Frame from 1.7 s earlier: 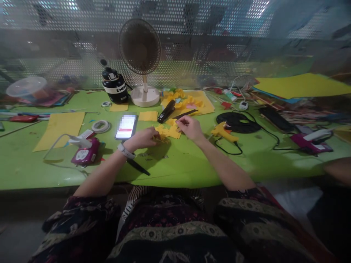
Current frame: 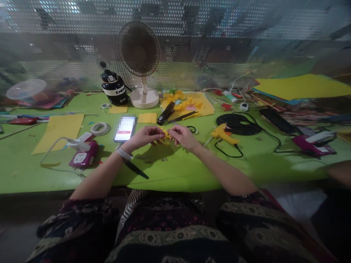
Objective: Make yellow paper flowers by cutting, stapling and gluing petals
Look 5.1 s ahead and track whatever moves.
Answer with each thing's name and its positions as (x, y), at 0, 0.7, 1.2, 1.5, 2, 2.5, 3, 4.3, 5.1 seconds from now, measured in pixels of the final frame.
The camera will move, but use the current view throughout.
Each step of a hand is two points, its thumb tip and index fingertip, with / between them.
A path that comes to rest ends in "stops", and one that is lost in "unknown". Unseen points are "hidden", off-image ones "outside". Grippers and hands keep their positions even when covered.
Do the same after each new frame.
thin yellow paper strip: (166, 133) (167, 132) (167, 133) (168, 133) (170, 132) (151, 116) (154, 118) (159, 124) (160, 125)
blue pen-like tool: hidden hidden hidden hidden hidden hidden hidden (190, 118) (173, 130)
black-handled scissors: (190, 130) (190, 130) (190, 130) (190, 130) (190, 130) (190, 130) (183, 131) (178, 138) (178, 138)
left hand: (164, 137)/(164, 136) (164, 132)/(163, 137) (163, 128)/(163, 137) (166, 136)/(166, 134) (165, 138)/(166, 135) (153, 120)/(152, 118) (154, 122)/(154, 120) (158, 127)/(158, 126) (161, 130)/(161, 128)
right hand: (165, 131)/(170, 135) (170, 125)/(174, 130) (169, 127)/(172, 133) (170, 127)/(173, 133) (174, 125)/(175, 129) (193, 119)/(192, 117) (187, 132)/(188, 128) (190, 123)/(187, 121) (174, 132)/(168, 130)

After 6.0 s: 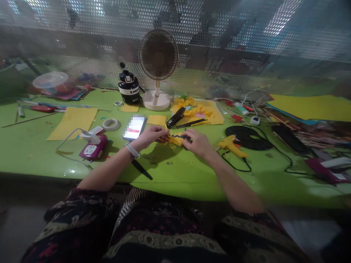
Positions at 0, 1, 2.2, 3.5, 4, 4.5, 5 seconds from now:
thin yellow paper strip: (168, 131) (176, 140) (172, 128) (173, 133) stops
blue pen-like tool: (182, 137) (190, 135) (182, 134) (179, 137) (178, 139) (181, 135) (182, 136)
left hand: (171, 131)/(168, 136) (175, 146)/(174, 147) (169, 129)/(170, 130) (172, 131)/(173, 132) stops
right hand: (184, 139)/(179, 137) (178, 134)/(184, 139) (178, 133)/(181, 143) (177, 135)/(181, 147) (176, 137)/(181, 149) (178, 134)/(178, 140) (177, 136)/(181, 144)

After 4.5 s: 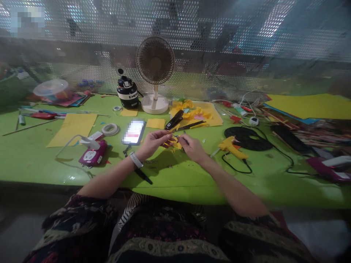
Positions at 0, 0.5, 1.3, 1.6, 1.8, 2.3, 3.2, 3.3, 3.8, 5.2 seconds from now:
left hand: (171, 135)/(172, 135) (170, 135)/(171, 135) (171, 137)/(171, 138) (169, 135)/(167, 138) (169, 134)/(166, 138) (168, 133)/(165, 138) (169, 134)/(167, 136) stops
right hand: (177, 138)/(178, 144) (176, 139)/(180, 147) (174, 141)/(177, 147) (171, 145)/(173, 144) (172, 144)/(171, 143) (172, 144)/(171, 142) (174, 143)/(173, 140) stops

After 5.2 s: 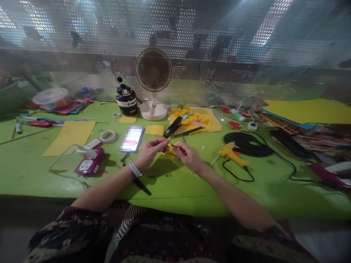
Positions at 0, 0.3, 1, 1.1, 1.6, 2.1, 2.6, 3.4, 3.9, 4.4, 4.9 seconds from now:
thin yellow paper strip: (169, 142) (169, 142) (168, 142) (168, 141) (167, 142) (168, 141) (166, 142) (172, 149) (174, 145) (176, 147) (171, 142)
blue pen-like tool: (180, 149) (180, 149) (179, 150) (179, 150) (179, 151) (180, 150) (184, 144) (182, 150) (183, 148) (189, 144) (181, 148)
left hand: (168, 143)/(168, 143) (167, 143)/(167, 143) (167, 142)/(167, 143) (167, 141)/(166, 142) (165, 138)/(164, 139) (165, 138)/(164, 139) (164, 138)/(163, 140) (171, 146)/(172, 149) (170, 145)/(174, 145) (175, 150)/(175, 151) (171, 144)/(172, 144)
right hand: (173, 150)/(173, 150) (173, 150)/(173, 151) (172, 151)/(172, 152) (172, 152)/(173, 153) (172, 152)/(174, 154) (172, 152)/(175, 152) (181, 146)/(183, 148) (171, 154)/(173, 152) (173, 151)/(177, 151) (177, 143)/(182, 145) (175, 147)/(174, 150)

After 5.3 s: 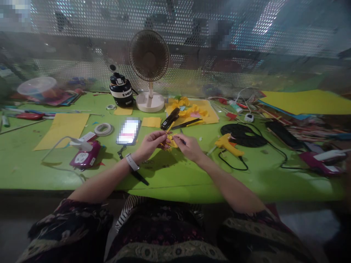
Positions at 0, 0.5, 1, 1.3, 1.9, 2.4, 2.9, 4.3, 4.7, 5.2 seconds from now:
thin yellow paper strip: (169, 130) (170, 132) (170, 135) (170, 136) (170, 136) (170, 137) (170, 138) (166, 131) (165, 133) (166, 130)

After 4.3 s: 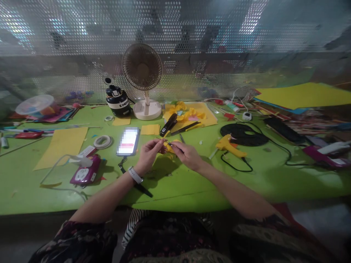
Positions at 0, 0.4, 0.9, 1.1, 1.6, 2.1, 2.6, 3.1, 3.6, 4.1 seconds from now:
left hand: (165, 142)/(166, 143) (165, 141)/(164, 144) (165, 142)/(165, 142) (164, 142)/(163, 144) (164, 143)/(164, 143) (165, 143)/(164, 145) (165, 142)/(165, 143) (166, 143)/(164, 144) (166, 143)/(165, 144) (159, 137)/(158, 137)

